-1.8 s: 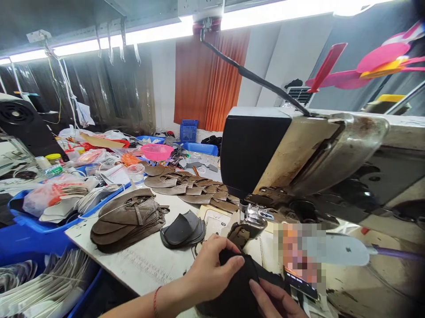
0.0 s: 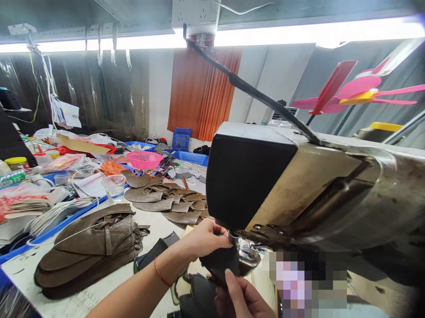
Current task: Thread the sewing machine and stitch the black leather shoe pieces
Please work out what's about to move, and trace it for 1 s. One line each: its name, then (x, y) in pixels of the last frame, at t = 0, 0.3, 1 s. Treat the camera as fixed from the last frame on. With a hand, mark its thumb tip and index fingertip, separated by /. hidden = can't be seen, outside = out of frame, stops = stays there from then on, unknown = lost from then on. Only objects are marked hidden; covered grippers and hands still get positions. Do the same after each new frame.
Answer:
black leather shoe piece: (221, 262) (222, 260) (223, 244)
left hand: (240, 246)/(232, 247) (238, 243)/(232, 246) (226, 226)/(224, 222)

